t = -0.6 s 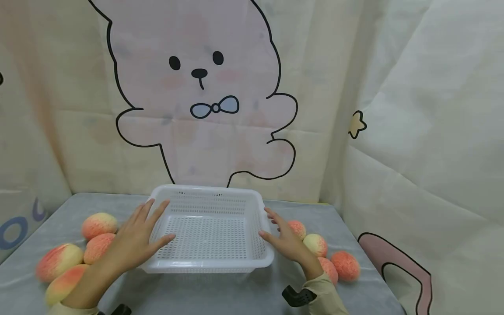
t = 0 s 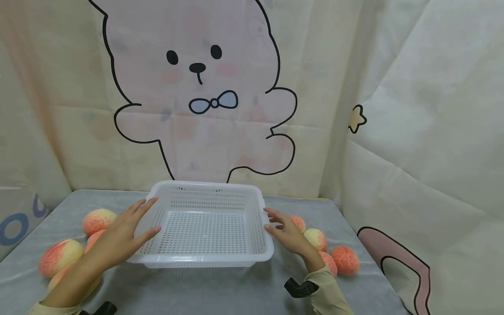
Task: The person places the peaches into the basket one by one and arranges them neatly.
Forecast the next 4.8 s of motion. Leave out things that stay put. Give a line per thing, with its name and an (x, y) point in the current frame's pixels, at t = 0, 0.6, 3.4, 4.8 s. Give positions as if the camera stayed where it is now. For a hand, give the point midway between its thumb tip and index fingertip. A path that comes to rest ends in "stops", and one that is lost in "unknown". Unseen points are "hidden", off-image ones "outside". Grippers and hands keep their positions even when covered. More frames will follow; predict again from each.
red and pale yellow peach: (61, 257) (61, 257) (52, 238) (137, 193)
left hand: (162, 214) (134, 218) (56, 230) (138, 190)

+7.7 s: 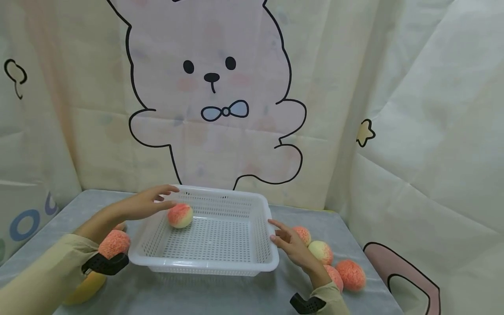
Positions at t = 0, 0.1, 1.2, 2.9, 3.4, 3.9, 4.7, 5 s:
yellow peach with red blush: (85, 288) (85, 288) (85, 288) (81, 281) hidden hidden (154, 214) (173, 213)
left hand: (180, 200) (175, 199) (123, 204) (84, 271) unknown

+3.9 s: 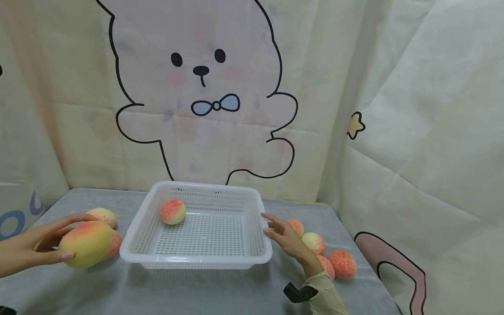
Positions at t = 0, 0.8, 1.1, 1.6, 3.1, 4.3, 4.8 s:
yellow peach with red blush: hidden (145, 211) (164, 210) (168, 217) (166, 234) stops

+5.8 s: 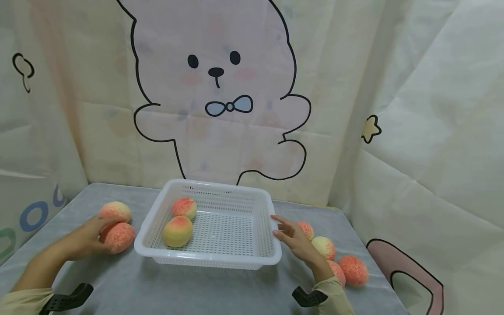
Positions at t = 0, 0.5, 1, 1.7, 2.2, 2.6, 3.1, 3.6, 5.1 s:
speckled orange-pink peach: (117, 237) (109, 230) (112, 213) (153, 199) (181, 191) (203, 194) (210, 204) (208, 212) (204, 215)
left hand: (122, 236) (113, 229) (115, 210) (154, 197) (185, 190) (206, 193) (212, 205) (213, 211) (152, 179)

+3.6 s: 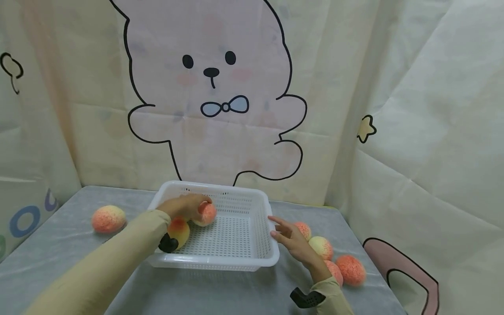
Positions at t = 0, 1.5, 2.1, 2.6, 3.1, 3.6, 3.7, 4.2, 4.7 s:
speckled pink and cream peach: (109, 220) (109, 220) (109, 220) (109, 220) (110, 216) (111, 214) (111, 213) (108, 210) (113, 198)
left hand: (210, 213) (147, 181) (112, 195) (104, 205) (111, 211) (113, 210) (113, 210) (110, 206) (115, 197)

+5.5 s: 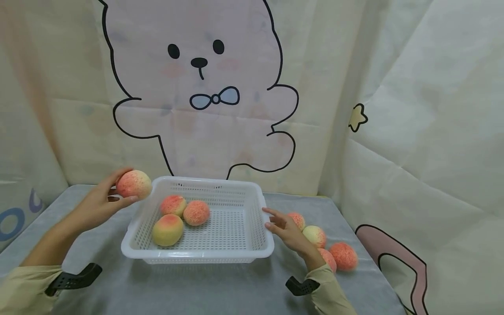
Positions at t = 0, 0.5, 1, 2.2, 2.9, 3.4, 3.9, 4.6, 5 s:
speckled pink and cream peach: (134, 186) (171, 199) (187, 218) (192, 236) stops
left hand: (137, 184) (177, 200) (193, 217) (198, 235) (197, 239) (192, 235) (184, 212) (149, 194) (144, 200)

